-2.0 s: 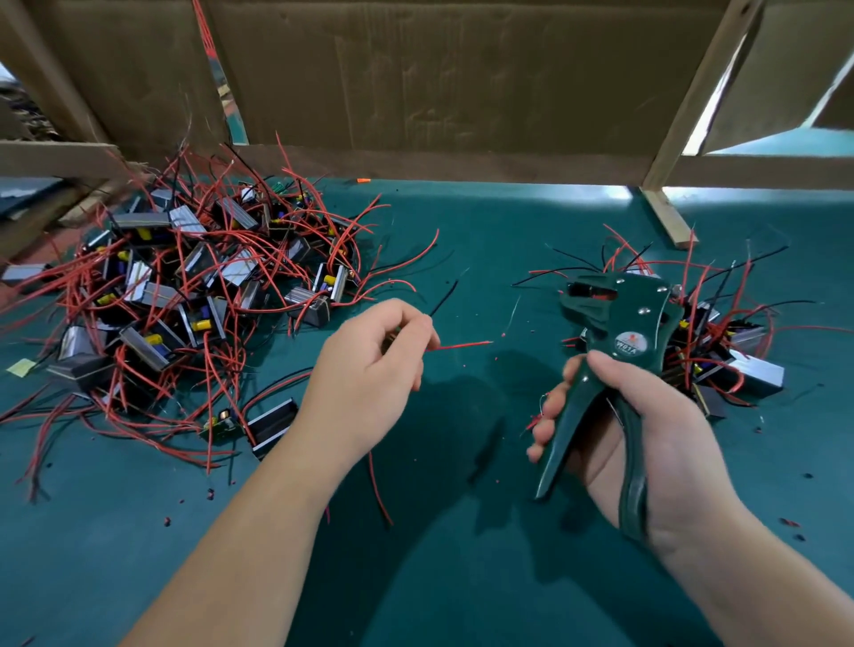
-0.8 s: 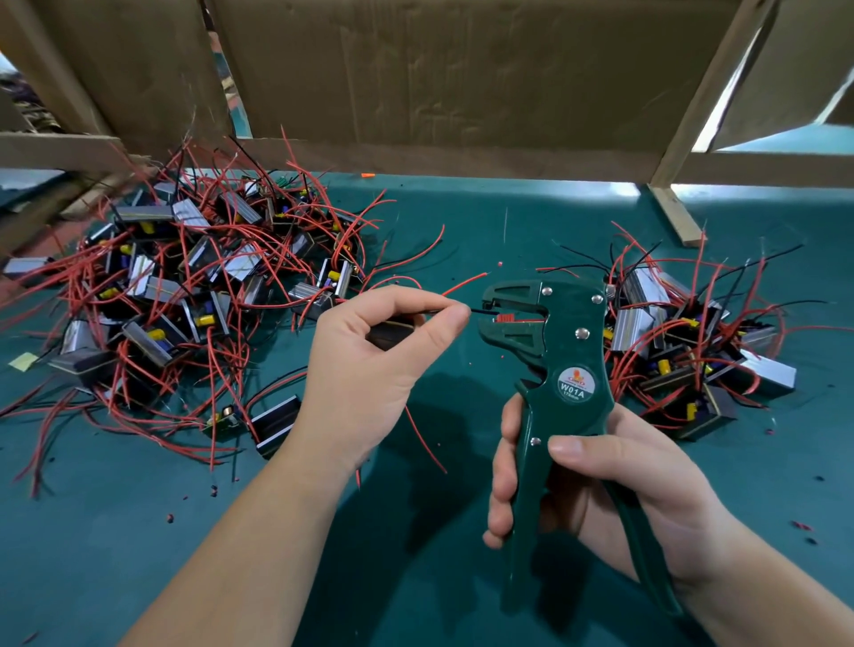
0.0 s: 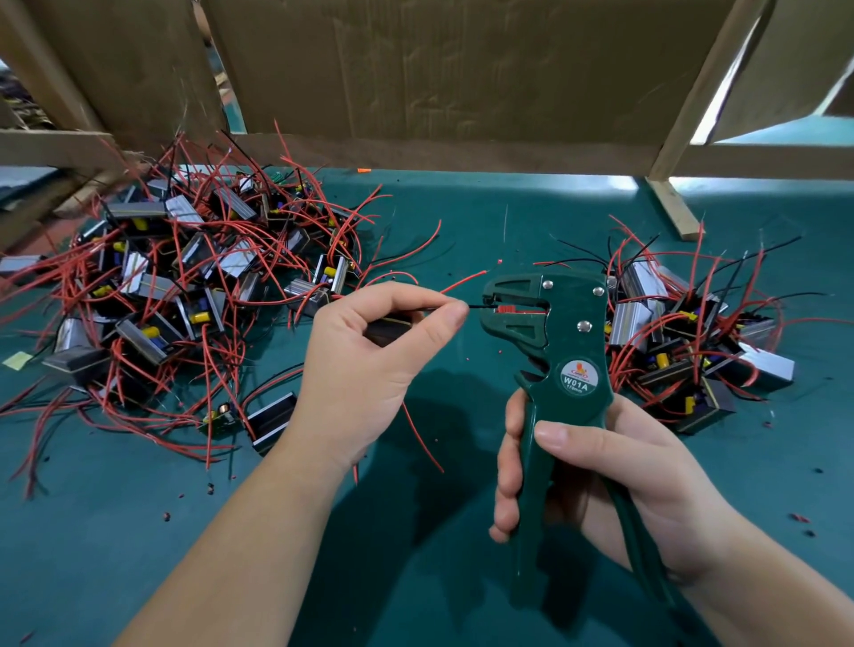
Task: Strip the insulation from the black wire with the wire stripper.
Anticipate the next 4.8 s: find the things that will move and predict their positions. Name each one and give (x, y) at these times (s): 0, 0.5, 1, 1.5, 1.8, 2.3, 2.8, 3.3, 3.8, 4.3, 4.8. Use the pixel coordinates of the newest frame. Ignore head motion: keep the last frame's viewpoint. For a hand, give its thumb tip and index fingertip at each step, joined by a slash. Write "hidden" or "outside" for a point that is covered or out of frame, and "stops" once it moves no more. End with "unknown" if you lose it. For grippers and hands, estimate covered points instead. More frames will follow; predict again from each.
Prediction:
green wire stripper: (568, 398) (595, 373) (517, 421) (667, 328) (667, 325) (627, 345) (592, 364) (591, 364) (618, 351) (553, 386) (544, 392)
small module with red and black wires: (387, 330) (442, 362) (437, 341) (553, 272) hidden hidden hidden hidden hidden hidden hidden
small module with red and black wires: hidden hidden hidden hidden hidden (359, 281) (336, 260) (367, 285) (381, 361) (405, 391) (409, 387)
left hand: (467, 310)/(466, 312) (444, 304)/(465, 297) (433, 280)/(498, 284) (296, 269)/(309, 242) (352, 337)/(332, 304) (394, 298)/(385, 246) (329, 279)/(304, 215) (289, 244)/(307, 226) (357, 266)/(337, 215) (450, 328)/(456, 326) (428, 315)/(463, 319)
right hand: (538, 443)/(500, 428) (550, 367)/(538, 396) (517, 482)/(434, 447) (625, 357)/(585, 296) (629, 360)/(623, 331) (629, 401)/(550, 342) (587, 413)/(502, 366) (590, 414)/(501, 362) (621, 392)/(528, 327) (575, 431)/(462, 400) (565, 434)/(453, 409)

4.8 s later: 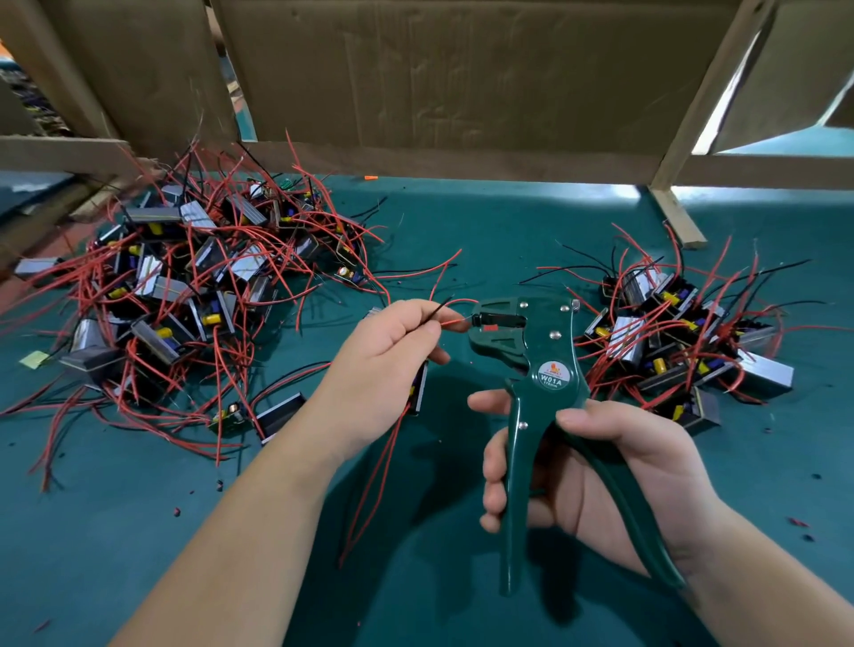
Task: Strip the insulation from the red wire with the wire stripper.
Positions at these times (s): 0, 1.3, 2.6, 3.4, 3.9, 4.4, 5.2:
green wire stripper: (547, 394) (552, 404) (570, 402) (558, 395) hidden hidden (541, 403)
small module with red and black wires: (415, 388) (399, 339) (432, 371) (398, 352) hidden hidden (461, 371)
left hand: (435, 319)/(469, 323) (450, 317)/(459, 323) (439, 307)/(462, 321) (462, 325)/(473, 332) unknown
right hand: (567, 433)/(459, 410) (539, 458)/(481, 426) (557, 393)/(519, 443) (581, 421)/(500, 426) unknown

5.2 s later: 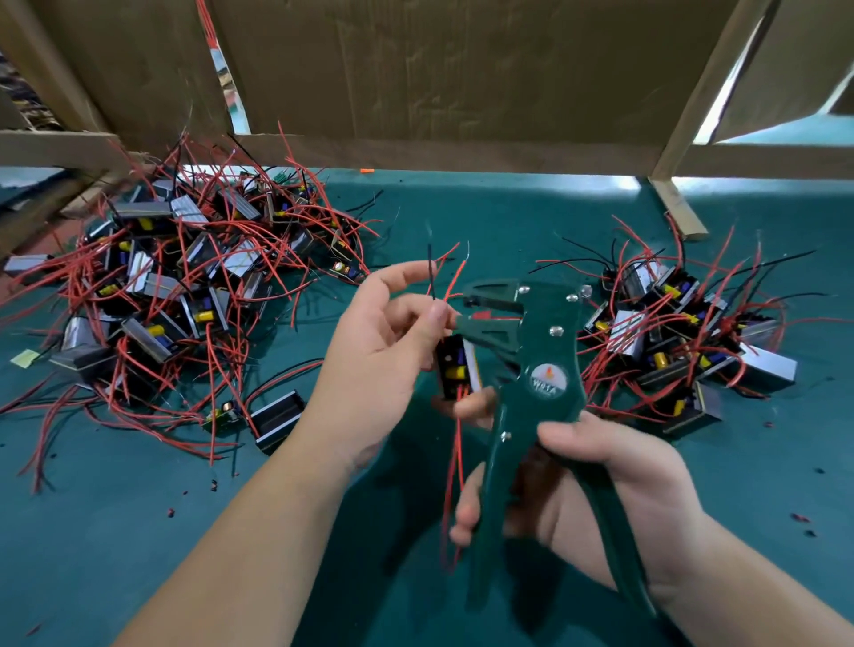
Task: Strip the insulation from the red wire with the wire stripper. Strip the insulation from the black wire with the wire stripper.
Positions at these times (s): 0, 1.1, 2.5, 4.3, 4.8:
green wire stripper: (539, 400) (622, 350) (551, 401) (569, 399) (583, 375)
small module with red and black wires: hidden (383, 342) (382, 332) (423, 364) hidden
left hand: (446, 304)/(442, 271) (410, 329)/(402, 314) (462, 310)/(466, 306) (429, 282)/(474, 289) (431, 289)/(465, 318)
right hand: (541, 442)/(444, 420) (636, 384)/(553, 344) (527, 455)/(472, 423) (540, 381)/(507, 433) (600, 404)/(516, 387)

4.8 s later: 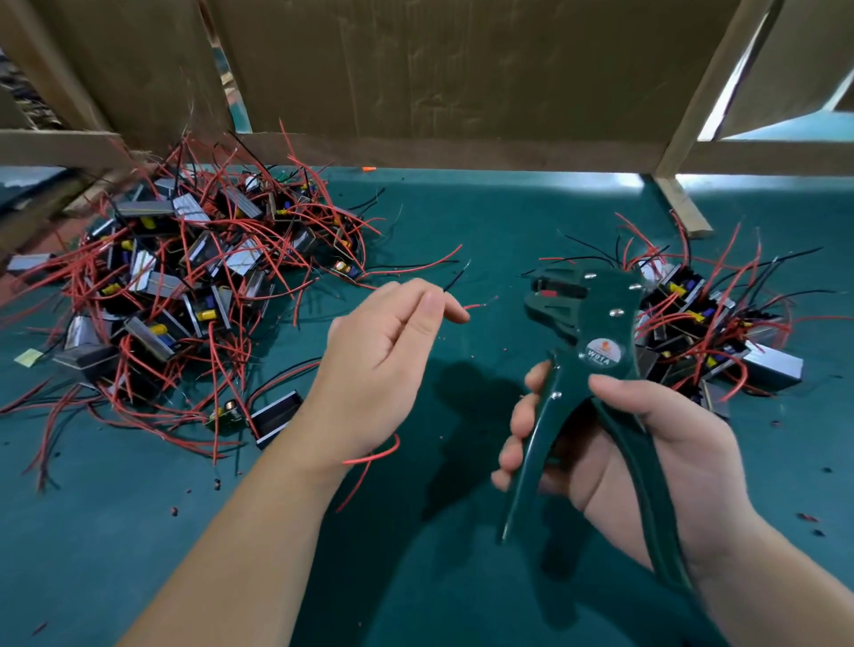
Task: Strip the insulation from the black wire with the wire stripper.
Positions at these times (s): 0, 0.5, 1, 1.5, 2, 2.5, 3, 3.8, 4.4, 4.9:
green wire stripper: (588, 374) (565, 389) (558, 403) (564, 405) (590, 378) (562, 378) (620, 350) (599, 361) (604, 360) (589, 366)
small module with red and black wires: hidden hidden hidden hidden (423, 354) (440, 325) (597, 291) hidden hidden hidden
small module with red and black wires: hidden hidden hidden hidden hidden hidden hidden hidden (281, 232) (413, 369)
left hand: (434, 288)/(469, 317) (458, 303)/(476, 298) (450, 300)/(465, 309) (440, 303)/(461, 293) (415, 360)/(443, 296) (450, 341)/(421, 338) (380, 362)/(400, 301) (300, 329)/(295, 300) (339, 248)/(334, 243) (405, 281)/(406, 270)
right hand: (606, 402)/(521, 386) (567, 408)/(486, 404) (547, 435)/(484, 443) (566, 405)/(505, 447) (562, 348)/(540, 413) (582, 392)/(482, 397) (585, 360)/(559, 333) (596, 387)/(527, 353) (614, 380)/(528, 365) (612, 400)/(500, 365)

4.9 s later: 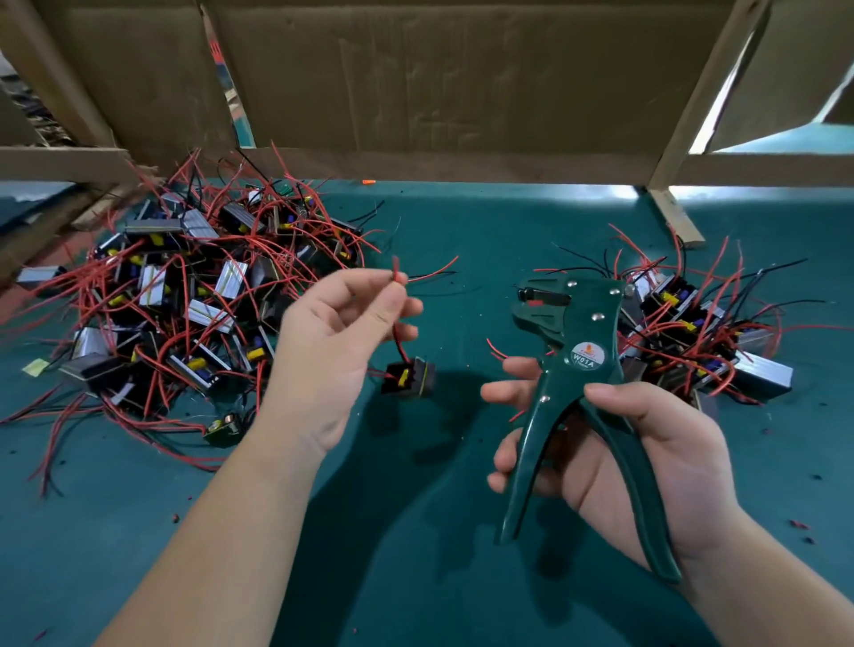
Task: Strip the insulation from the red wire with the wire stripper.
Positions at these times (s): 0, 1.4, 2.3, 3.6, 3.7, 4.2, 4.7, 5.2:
green wire stripper: (576, 375) (553, 407) (574, 388) (554, 411) (553, 411) (559, 410) (592, 370) (583, 373)
small module with red and black wires: (408, 378) (395, 346) (415, 361) hidden hidden hidden hidden (493, 311)
left hand: (401, 293)/(402, 282) (455, 321)/(469, 330) (463, 346)/(454, 369) (459, 320)/(467, 328) (460, 321)/(468, 329) (459, 318)/(465, 321) (444, 342)/(457, 332) (474, 353)/(501, 317)
right hand: (596, 408)/(493, 374) (544, 402)/(487, 438) (583, 376)/(514, 408) (546, 410)/(489, 451) (543, 410)/(491, 452) (554, 403)/(500, 456) (594, 357)/(527, 384) (625, 343)/(485, 330)

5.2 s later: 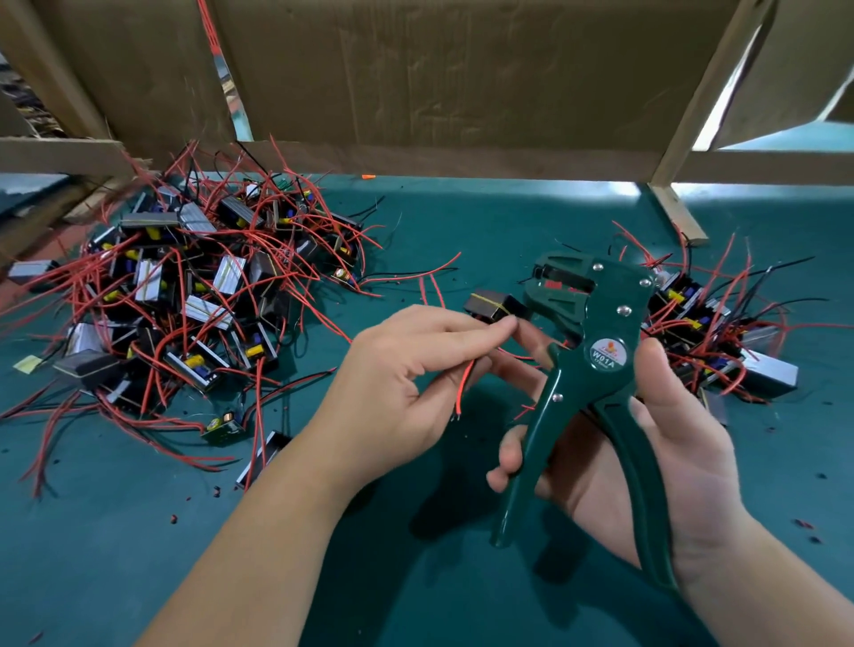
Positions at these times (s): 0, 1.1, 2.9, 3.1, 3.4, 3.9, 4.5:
green wire stripper: (594, 372) (595, 359) hidden hidden (587, 377) (570, 370) (602, 347)
small module with red and black wires: (494, 308) hidden (580, 286) (580, 286) (580, 286) (580, 286) hidden
small module with red and black wires: hidden (287, 311) hidden hidden (372, 362) (399, 379) (426, 409)
left hand: (479, 351)/(507, 314) (369, 342)/(322, 297) unknown
right hand: (639, 341)/(492, 328) (563, 391)/(524, 347) unknown

